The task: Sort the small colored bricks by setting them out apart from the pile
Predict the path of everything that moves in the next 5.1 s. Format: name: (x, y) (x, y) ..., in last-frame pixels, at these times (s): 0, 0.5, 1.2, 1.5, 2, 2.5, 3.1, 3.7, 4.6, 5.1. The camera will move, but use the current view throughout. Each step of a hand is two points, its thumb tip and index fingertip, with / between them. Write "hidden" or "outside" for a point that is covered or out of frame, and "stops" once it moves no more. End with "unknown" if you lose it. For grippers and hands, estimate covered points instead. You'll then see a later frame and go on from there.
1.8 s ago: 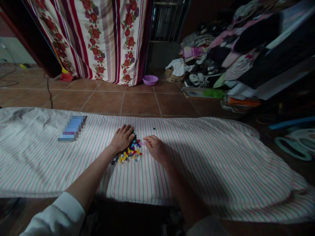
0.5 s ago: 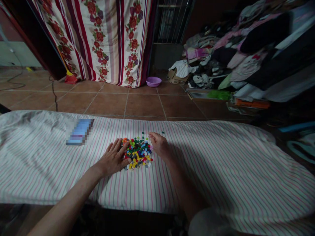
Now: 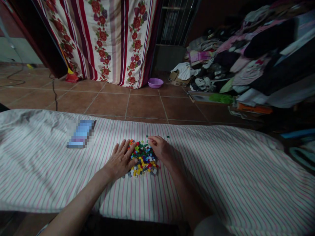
lime green brick: hidden hidden (147, 142) (147, 142) (172, 135) (180, 137) stops
left hand: (135, 160)/(135, 144) (141, 157)/(140, 143) (141, 156)/(140, 144) (141, 156)/(140, 144) (139, 157)/(140, 144) (139, 157)/(140, 144) (138, 157)/(140, 144) (137, 155)/(139, 142) (129, 155)/(132, 144) (131, 157)/(135, 145)
right hand: (150, 141)/(147, 139) (149, 141)/(146, 141) (154, 144)/(147, 143) (153, 145)/(147, 144) (175, 138)/(170, 135) (183, 140)/(178, 137) (181, 141)/(175, 137) (183, 140)/(177, 136) (143, 143)/(138, 142) (139, 143)/(136, 143)

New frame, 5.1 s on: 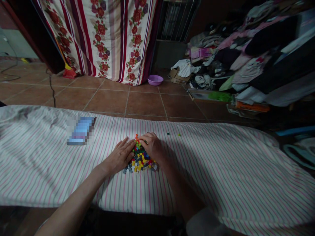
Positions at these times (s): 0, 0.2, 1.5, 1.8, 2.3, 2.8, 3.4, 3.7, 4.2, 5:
red brick: hidden hidden (140, 141) (140, 141) (166, 131) (194, 135) stops
right hand: (140, 140)/(137, 140) (142, 138)/(138, 137) (145, 141)/(139, 141) (143, 142)/(139, 142) (167, 134)/(163, 132) (195, 137)/(193, 134) (193, 138)/(189, 136) stops

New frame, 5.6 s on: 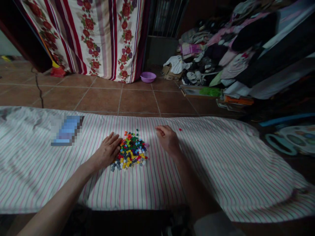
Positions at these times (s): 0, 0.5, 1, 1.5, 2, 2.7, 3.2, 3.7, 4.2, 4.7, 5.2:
left hand: (118, 147)/(123, 140) (117, 153)/(121, 142) (117, 152)/(123, 143) (117, 150)/(124, 144) (117, 151)/(125, 144) (111, 154)/(116, 145) (104, 156)/(98, 146) stops
right hand: (159, 131)/(155, 129) (138, 141)/(131, 142) (131, 141)/(126, 142) (130, 142)/(127, 143) (129, 142)/(128, 143) (135, 142)/(133, 144) (144, 144)/(140, 145) (141, 144)/(136, 143) stops

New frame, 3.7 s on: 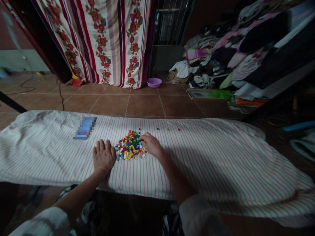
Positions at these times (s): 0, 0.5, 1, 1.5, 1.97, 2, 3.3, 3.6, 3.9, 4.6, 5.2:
light blue brick: hidden hidden hidden hidden (139, 143) (139, 142) (190, 131) stops
right hand: (142, 141)/(138, 140) (141, 141)/(138, 141) (141, 141)/(138, 141) (142, 142)/(138, 140) (143, 144)/(138, 143) (142, 144)/(137, 143) (190, 133)/(187, 131) (190, 131)/(186, 130) (192, 131)/(188, 129) (193, 131)/(188, 130) (191, 130)/(186, 125)

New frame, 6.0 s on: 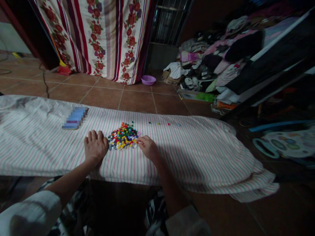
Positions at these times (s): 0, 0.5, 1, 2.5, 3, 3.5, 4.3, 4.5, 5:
yellow brick: (135, 142) (136, 142) (140, 139) (184, 137) stops
right hand: (140, 144)/(135, 142) (135, 143)/(134, 143) (141, 141)/(139, 139) (184, 137)/(182, 136) (186, 138)/(184, 137) (186, 138)/(183, 137) (186, 136)/(184, 136) (179, 134)/(176, 131) (142, 141)/(139, 140)

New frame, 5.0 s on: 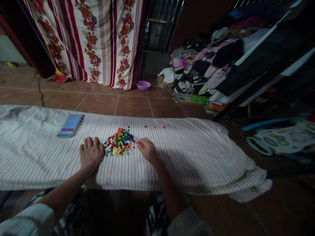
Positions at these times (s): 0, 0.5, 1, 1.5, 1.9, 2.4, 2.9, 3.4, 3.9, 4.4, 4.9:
white brick: hidden (133, 144) (136, 142) (171, 138) stops
pale pink brick: hidden hidden hidden hidden hidden hidden hidden hidden hidden (129, 142) (144, 138)
right hand: (139, 145)/(136, 144) (134, 145)/(131, 144) (138, 144)/(134, 142) (173, 140)/(169, 137) (173, 141)/(170, 138) (172, 142)/(169, 139) (146, 141)/(143, 139) (131, 143)/(128, 142) (130, 143)/(128, 142) (130, 144)/(129, 143) (145, 140)/(144, 139)

